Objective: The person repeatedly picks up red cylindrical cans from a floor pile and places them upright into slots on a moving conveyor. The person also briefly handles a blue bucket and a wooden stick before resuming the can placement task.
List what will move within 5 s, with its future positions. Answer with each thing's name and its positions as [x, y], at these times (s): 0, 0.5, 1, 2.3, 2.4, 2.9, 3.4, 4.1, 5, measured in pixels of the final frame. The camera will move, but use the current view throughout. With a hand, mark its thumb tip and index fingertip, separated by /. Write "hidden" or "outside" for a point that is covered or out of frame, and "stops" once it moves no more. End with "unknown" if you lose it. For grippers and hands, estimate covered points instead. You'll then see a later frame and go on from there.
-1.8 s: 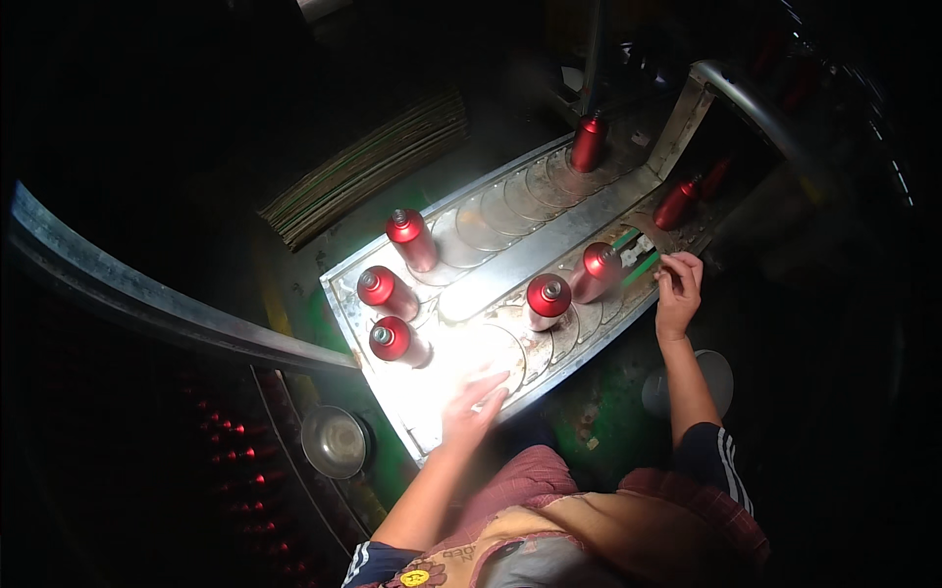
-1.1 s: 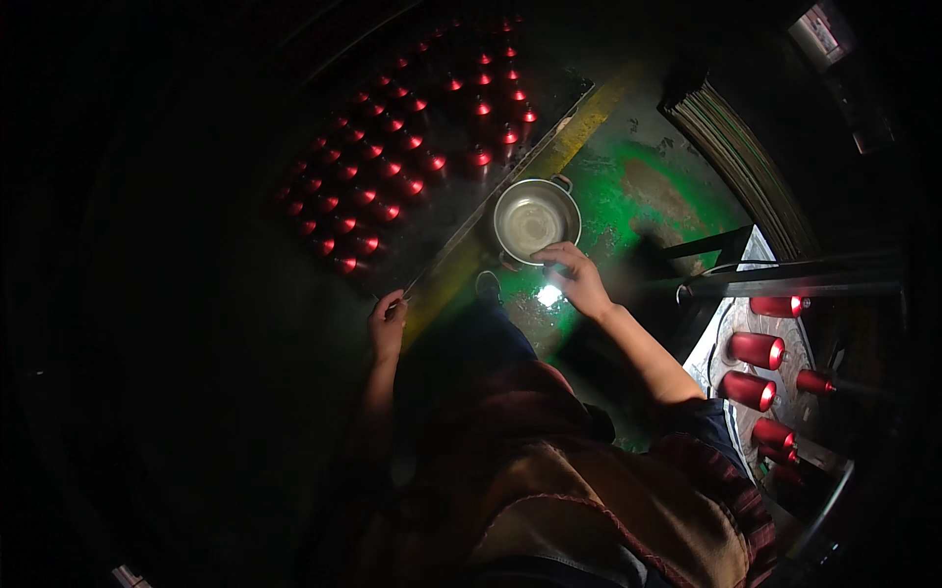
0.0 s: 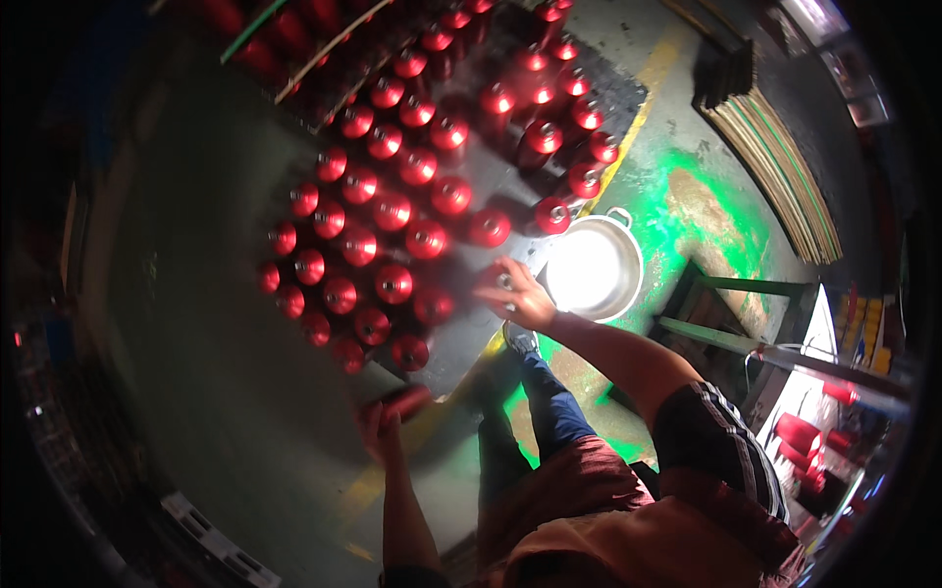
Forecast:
red metal can: [497, 279] [747, 338] [808, 293] [814, 447] [813, 450] [816, 486] hidden hidden hidden
red metal can: [397, 404] [579, 386] [691, 258] [811, 451] [809, 453] [800, 485] [800, 485] hidden hidden
red metal can: [433, 306] [433, 306] [433, 306] [433, 306] [433, 306] [433, 306] [433, 306] [428, 280] [715, 276]
red metal can: [409, 351] [409, 351] [409, 351] [409, 351] [409, 351] [409, 351] [409, 351] [403, 328] [624, 278]
left hand: [393, 414]/[378, 404] [518, 335]/[542, 323] [651, 245]/[677, 238] [794, 446]/[804, 441] [790, 451]/[800, 448] [726, 464]/[729, 456] [433, 423]/[420, 408] [424, 341]/[415, 325] [613, 269]/[616, 266]
right hand: [498, 304]/[480, 292] [737, 340]/[725, 295] [778, 287]/[766, 259] [801, 430]/[813, 425] [800, 434]/[814, 429] [767, 473]/[772, 473] [584, 423]/[576, 402] [438, 311]/[420, 300] [667, 277]/[668, 265]

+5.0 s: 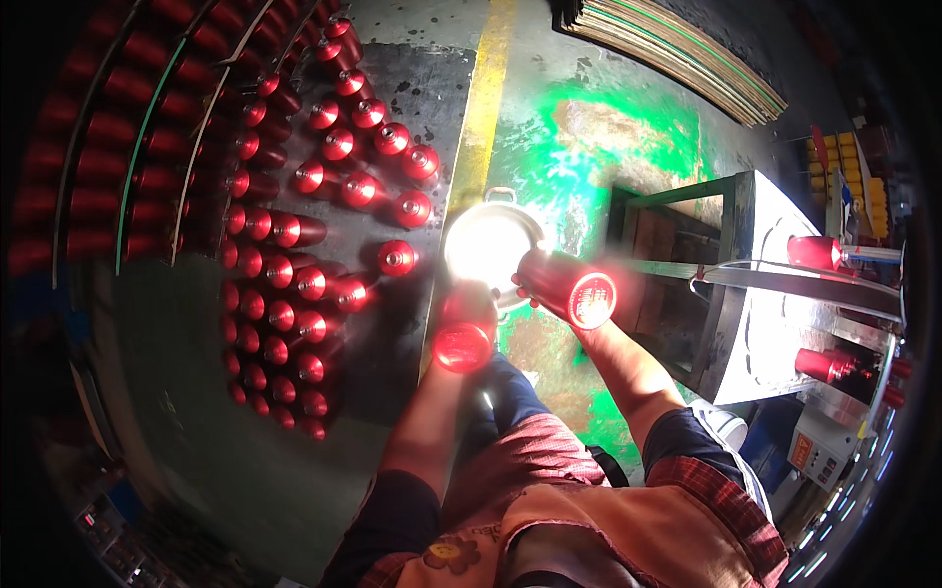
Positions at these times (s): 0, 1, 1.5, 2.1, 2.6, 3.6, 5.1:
red metal can: [567, 290] [729, 462] [817, 429] [839, 356] [849, 425] hidden hidden
red metal can: [465, 331] [506, 485] [777, 443] [847, 378] [841, 422] hidden hidden
red metal can: [397, 259] [397, 259] [397, 259] [397, 259] [397, 259] [397, 259] [553, 198]
red metal can: [350, 293] [350, 293] [350, 293] [350, 293] [350, 293] [350, 293] [397, 219]
left hand: [480, 301]/[489, 291] [457, 421]/[480, 395] [775, 381]/[768, 352] [814, 356]/[825, 352] [753, 443]/[755, 425] [393, 346]/[375, 325] [443, 239]/[465, 229]
right hand: [530, 294]/[526, 281] [733, 401]/[723, 383] [809, 396]/[814, 386] [816, 326]/[828, 319] [774, 440]/[782, 441] [432, 320]/[405, 296] [655, 255]/[617, 234]

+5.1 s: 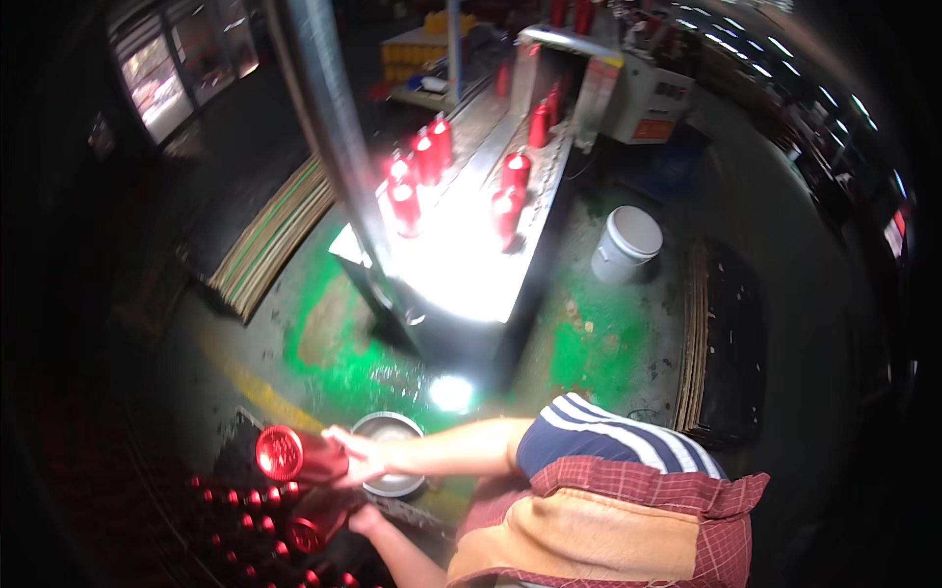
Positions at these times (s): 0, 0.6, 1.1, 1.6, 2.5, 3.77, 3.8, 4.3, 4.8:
red metal can: [302, 456] [368, 399] [561, 314] [634, 274] [517, 109] [520, 121] [520, 121] [520, 121] hidden
red metal can: [321, 517] [305, 501] [390, 449] [401, 232] [422, 159] [345, 233] stops
left hand: [332, 503]/[329, 490] [308, 494]/[309, 476] [374, 430]/[389, 408] [434, 142]/[426, 143] [451, 126]/[446, 113] [523, 119]/[516, 107] [526, 118]/[521, 109] [608, 197]/[616, 205] [601, 403]/[597, 386]
right hand: [323, 425]/[309, 445] [401, 378]/[369, 400] [603, 298]/[573, 302] [667, 258]/[652, 254] [529, 90]/[525, 77] [570, 117]/[565, 107] [572, 121]/[567, 110] [609, 223]/[601, 217] [622, 408]/[608, 410]

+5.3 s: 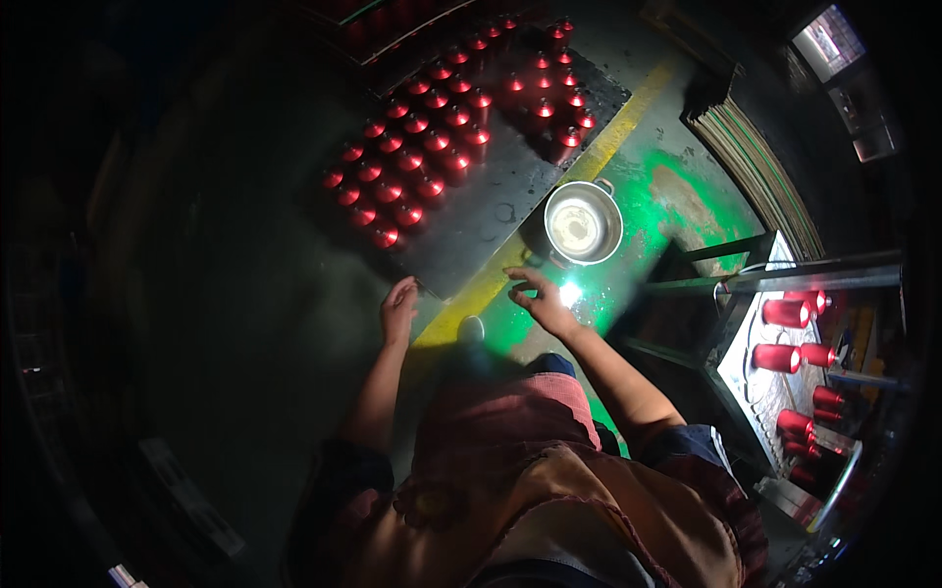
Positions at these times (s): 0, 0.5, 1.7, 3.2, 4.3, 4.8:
red metal can: [431, 188] [422, 172] [669, 166] [733, 433] [812, 392] [828, 399]
red metal can: [386, 237] [382, 231] [514, 225] [689, 252] [785, 309] [765, 267]
left hand: [416, 286]/[414, 278] [403, 245]/[392, 224] [513, 181]/[531, 175] [750, 285]/[748, 297] [824, 320]/[832, 316] [828, 335]/[835, 333]
right hand: [510, 296]/[507, 271] [432, 206]/[414, 187] [676, 192]/[661, 173] [709, 439]/[717, 411] [790, 390]/[801, 386] [801, 397]/[811, 394]

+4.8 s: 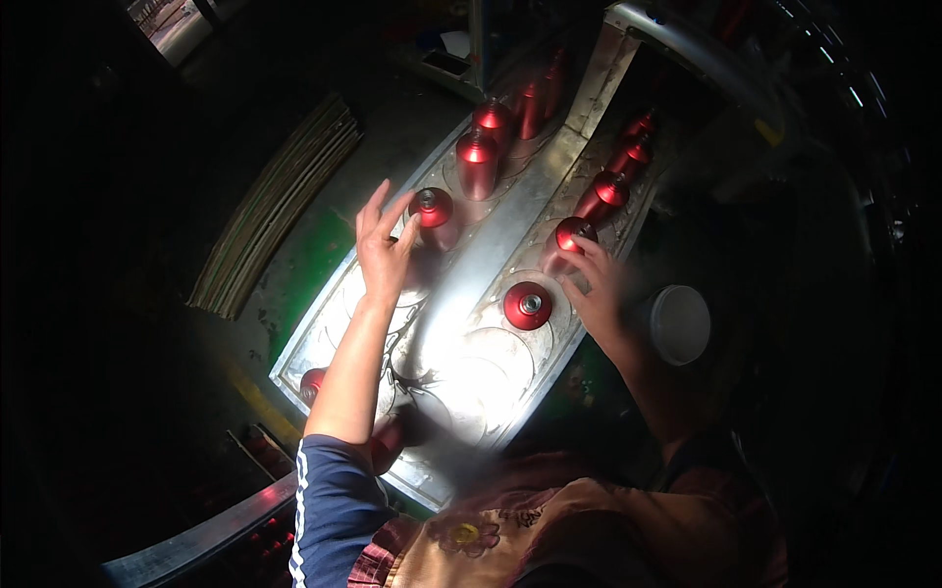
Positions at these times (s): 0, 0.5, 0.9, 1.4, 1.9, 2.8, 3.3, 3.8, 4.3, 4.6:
red metal can: [571, 243] [613, 198] [613, 198] [613, 198] hidden hidden hidden hidden hidden hidden
left hand: [420, 223]/[412, 198] [430, 185]/[425, 171] [394, 209]/[379, 186] [537, 484]/[539, 475] outside/[538, 586] outside outside outside outside [303, 584]/[298, 579]
right hand: [558, 284]/[555, 255] [541, 267]/[546, 251] [586, 253]/[599, 226] [583, 457]/[576, 454] outside outside outside outside outside [289, 573]/[279, 587]

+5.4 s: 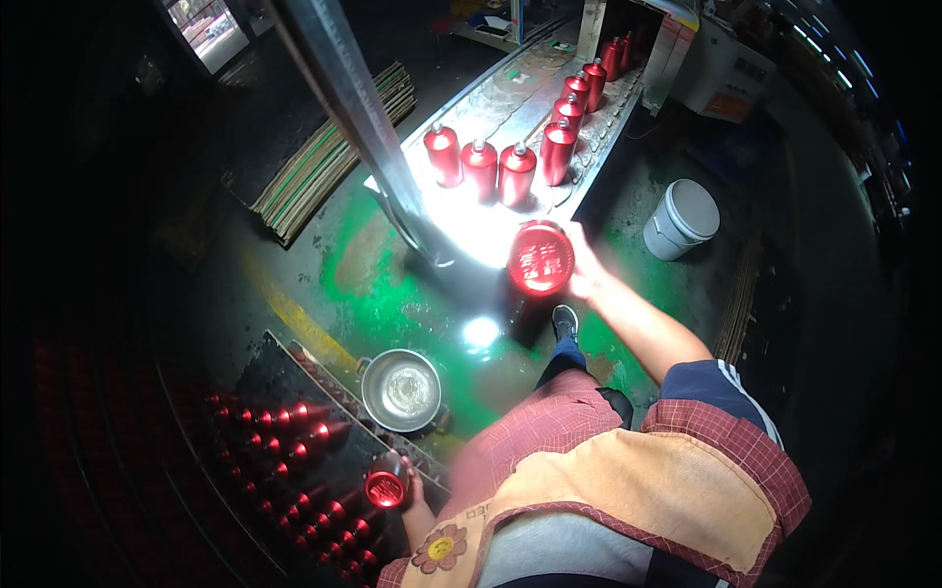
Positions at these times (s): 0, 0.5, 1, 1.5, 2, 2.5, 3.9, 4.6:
red metal can: [542, 257] [519, 26] [499, 50] [512, 35] [512, 35] [512, 35] hidden hidden
red metal can: [387, 481] [509, 259] [515, 10] [505, 58] [548, 63] [548, 63] hidden hidden
red metal can: [379, 517] [379, 517] [379, 517] [379, 517] [379, 517] [379, 517] [379, 517] [404, 479]
red metal can: [414, 558] [414, 558] [414, 558] [414, 558] [414, 558] [414, 558] [414, 558] [449, 529]
left hand: [369, 476]/[380, 455] [414, 289]/[414, 278] [453, 63]/[433, 58] [475, 115]/[463, 101] [584, 89]/[575, 81] [585, 103]/[568, 90] [467, 534]/[456, 541] [436, 534]/[426, 540]
right hand: [556, 211]/[527, 218] [500, 46]/[491, 33] [488, 74]/[473, 62] [569, 80]/[563, 68] [575, 72]/[575, 69] [588, 74]/[587, 62] [426, 488]/[406, 497] [414, 487]/[403, 496]

